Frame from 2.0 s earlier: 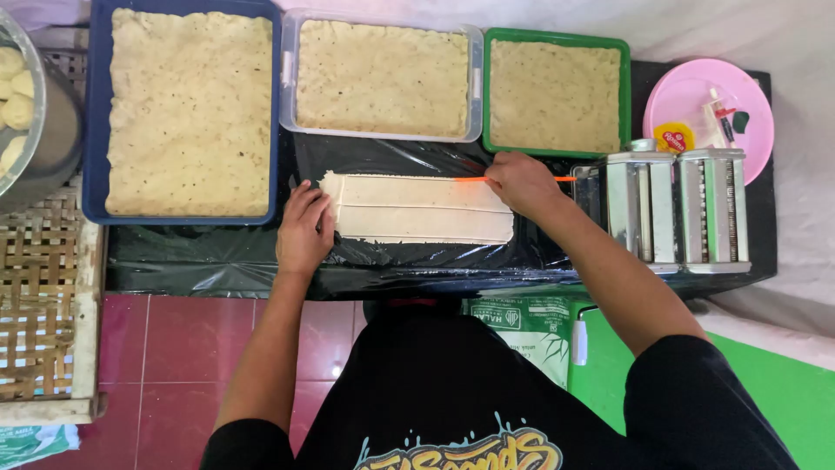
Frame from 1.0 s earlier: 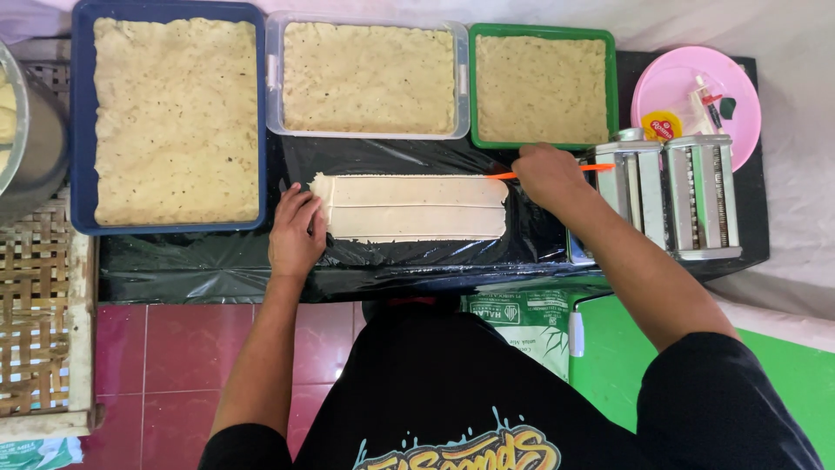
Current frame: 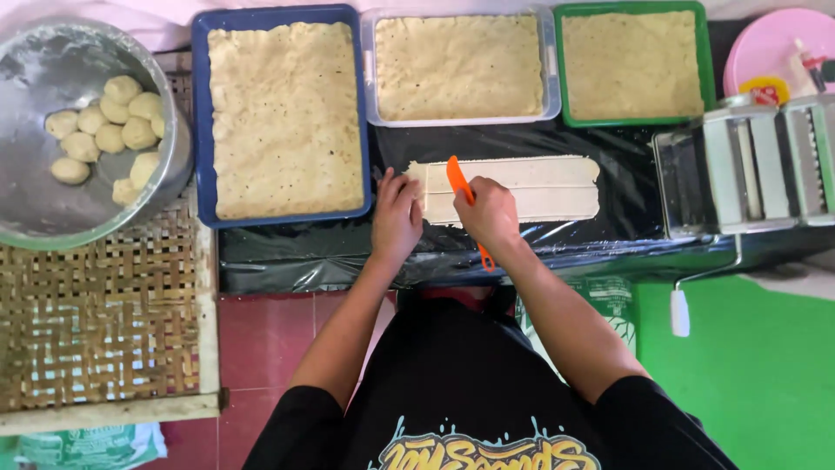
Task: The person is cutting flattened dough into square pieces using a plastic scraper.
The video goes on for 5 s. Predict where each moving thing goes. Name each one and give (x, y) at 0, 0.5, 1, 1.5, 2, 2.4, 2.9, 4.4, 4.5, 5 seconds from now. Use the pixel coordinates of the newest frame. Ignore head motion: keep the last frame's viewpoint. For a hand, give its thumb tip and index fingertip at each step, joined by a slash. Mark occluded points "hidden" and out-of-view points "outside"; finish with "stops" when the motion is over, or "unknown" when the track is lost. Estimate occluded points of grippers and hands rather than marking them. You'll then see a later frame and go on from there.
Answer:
orange plastic scraper: (470, 205) (449, 205) (446, 198) (443, 209) (446, 250) (460, 244) (474, 201) (476, 190) (479, 192) (486, 197)
left hand: (419, 200)/(417, 184) (425, 183)/(428, 162) (426, 182)/(429, 164) (428, 184)/(428, 165) (424, 183)/(427, 165) (422, 179)/(426, 161) (431, 162)/(448, 147) (429, 168)/(428, 164) (434, 168)/(433, 163) (432, 161)/(431, 156)
right hand: (460, 196)/(470, 198) (444, 191)/(453, 196) (439, 184)/(448, 189) (438, 194)/(448, 201) (441, 235)/(450, 244) (455, 231)/(464, 241) (468, 189)/(477, 197) (472, 177)/(477, 187) (476, 180)/(477, 191) (475, 193)/(480, 192)

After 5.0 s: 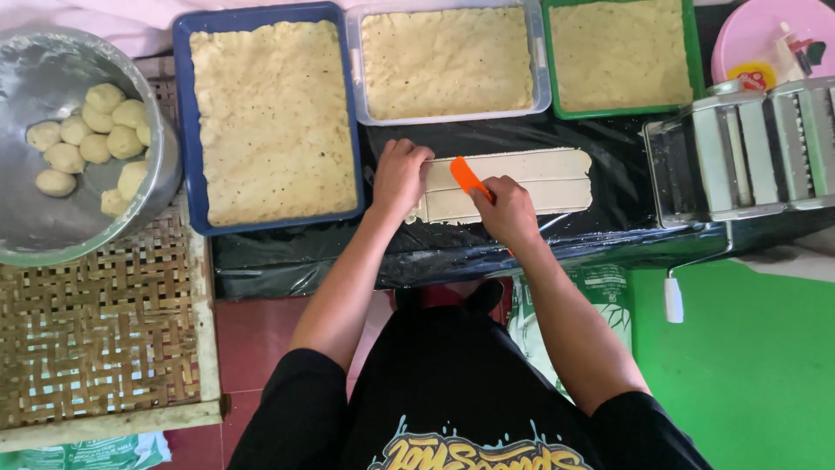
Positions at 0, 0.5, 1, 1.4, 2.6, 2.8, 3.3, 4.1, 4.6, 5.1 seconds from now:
orange plastic scraper: (488, 198) (482, 188) (473, 197) (470, 198) (467, 201) (467, 202) (468, 226) (488, 210) (479, 197) (479, 197)
left hand: (431, 164)/(430, 159) (420, 184)/(421, 175) (429, 165)/(447, 156) (435, 166)/(448, 168) (448, 159)/(439, 152) (448, 156)/(437, 151) (426, 164)/(447, 159) (441, 155)/(452, 159) (445, 155)/(448, 170) (442, 159)/(443, 169)
right hand: (476, 195)/(481, 193) (473, 181)/(476, 176) (465, 183)/(473, 189) (464, 184)/(472, 191) (462, 186)/(469, 194) (462, 186)/(470, 195) (464, 211)/(470, 222) (483, 197)/(488, 205) (474, 183)/(480, 190) (473, 183)/(480, 190)

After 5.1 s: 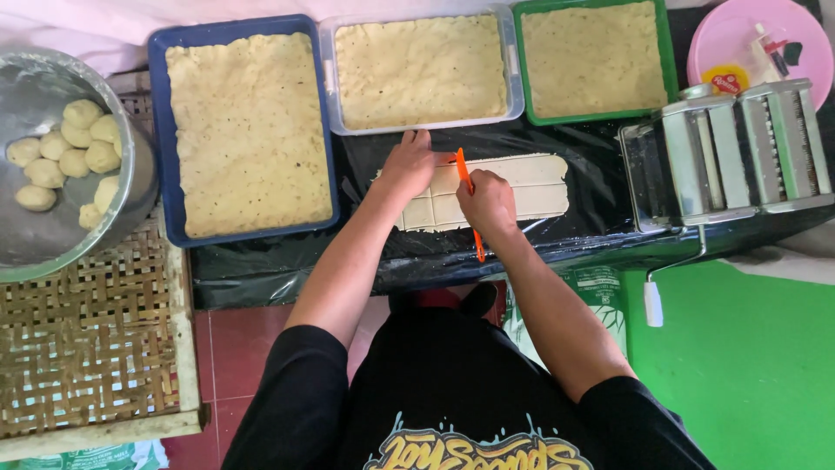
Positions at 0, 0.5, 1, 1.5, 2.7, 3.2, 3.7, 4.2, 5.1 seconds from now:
orange plastic scraper: (471, 200) (469, 202) (475, 241) (492, 218) (482, 195) (480, 196) (486, 235) (503, 233) (504, 194)
left hand: (433, 162)/(434, 173) (434, 160)/(438, 172) (426, 152)/(454, 155) (433, 151)/(455, 159) (445, 158)/(448, 168) (445, 159)/(452, 167) (443, 151)/(466, 158) (446, 152)/(468, 158) (471, 158)/(473, 168)
right hand: (465, 185)/(473, 192) (466, 189)/(472, 198) (470, 226)/(475, 235) (485, 204)/(492, 212) (477, 180)/(483, 189) (477, 183)/(483, 191) (481, 219)/(487, 229) (499, 218)/(502, 227) (500, 182)/(506, 187)

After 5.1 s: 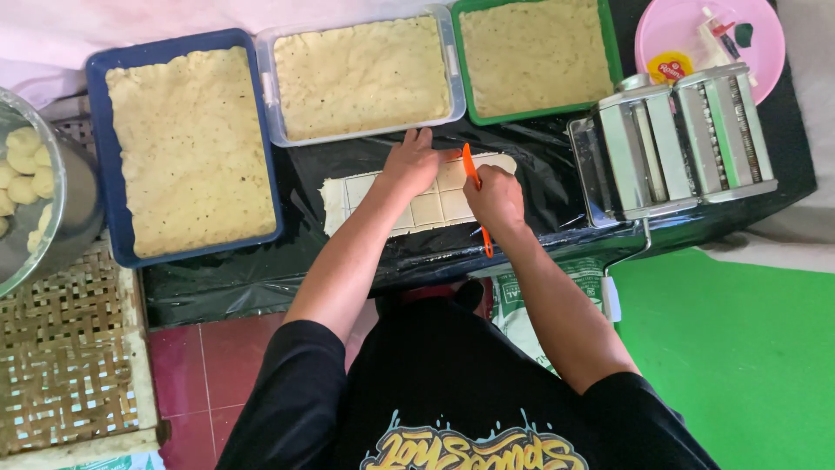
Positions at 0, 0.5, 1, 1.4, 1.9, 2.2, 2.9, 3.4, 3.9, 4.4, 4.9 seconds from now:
orange plastic scraper: (478, 193) (477, 194) (480, 225) (492, 255) (506, 198) (501, 193) (499, 193) (504, 226) (525, 243) (496, 141) (461, 106)
left hand: (440, 160)/(444, 170) (442, 159)/(446, 169) (433, 155)/(461, 159) (430, 154)/(461, 158) (466, 154)/(486, 155) (470, 156)/(482, 161) (468, 157)/(474, 167) (461, 159)/(489, 157) (446, 173)/(475, 152) (372, 209)/(381, 191) (363, 221)/(362, 202)
right hand: (472, 182)/(479, 187) (471, 182)/(478, 189) (476, 212)/(484, 221) (486, 240)/(495, 249) (501, 185)/(509, 191) (496, 179)/(505, 186) (497, 179)/(504, 188) (502, 211)/(510, 221) (521, 232)/(533, 239) (482, 147)/(476, 140) (450, 119)/(437, 106)

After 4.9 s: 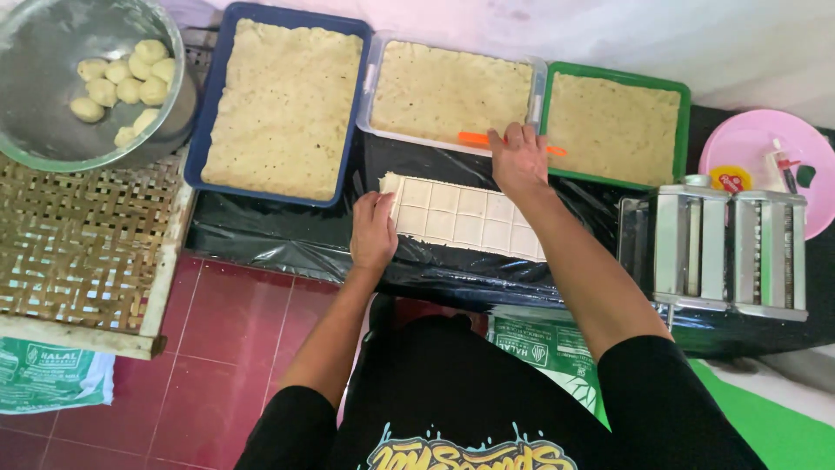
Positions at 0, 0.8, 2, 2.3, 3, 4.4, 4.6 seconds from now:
right hand: (498, 151)/(491, 135) (436, 192)/(432, 186) (574, 212)/(567, 207) (568, 210)/(557, 204) (562, 211)/(552, 206) (557, 218)/(545, 207) (556, 215)/(546, 204)

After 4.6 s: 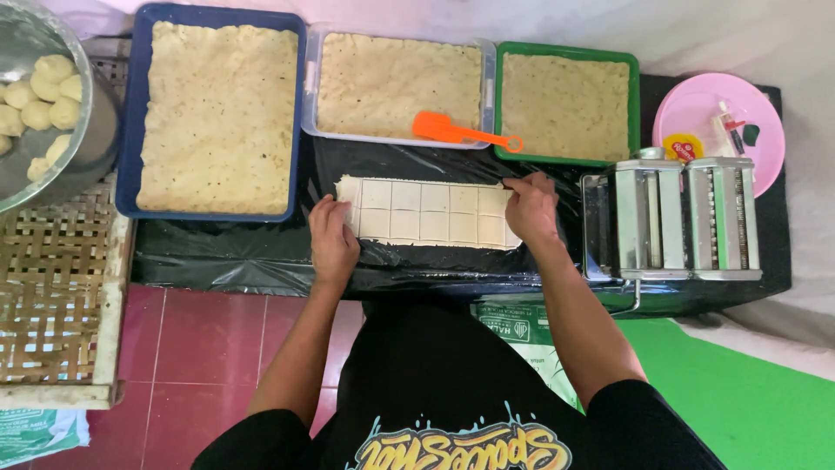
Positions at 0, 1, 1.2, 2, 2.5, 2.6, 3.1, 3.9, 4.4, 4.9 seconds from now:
thin dough trimming strip: hidden hidden hidden (489, 180) (477, 183) (476, 182) (471, 181) (468, 175) (468, 175) (462, 177)
right hand: (516, 195)/(505, 185) (511, 192)/(507, 188) (510, 193)/(504, 191) (496, 191)/(491, 186) (496, 196)/(484, 188) (496, 195)/(485, 185) (497, 201)/(484, 191) (492, 202)/(478, 188) (491, 197)/(477, 174) (488, 204)/(473, 186)

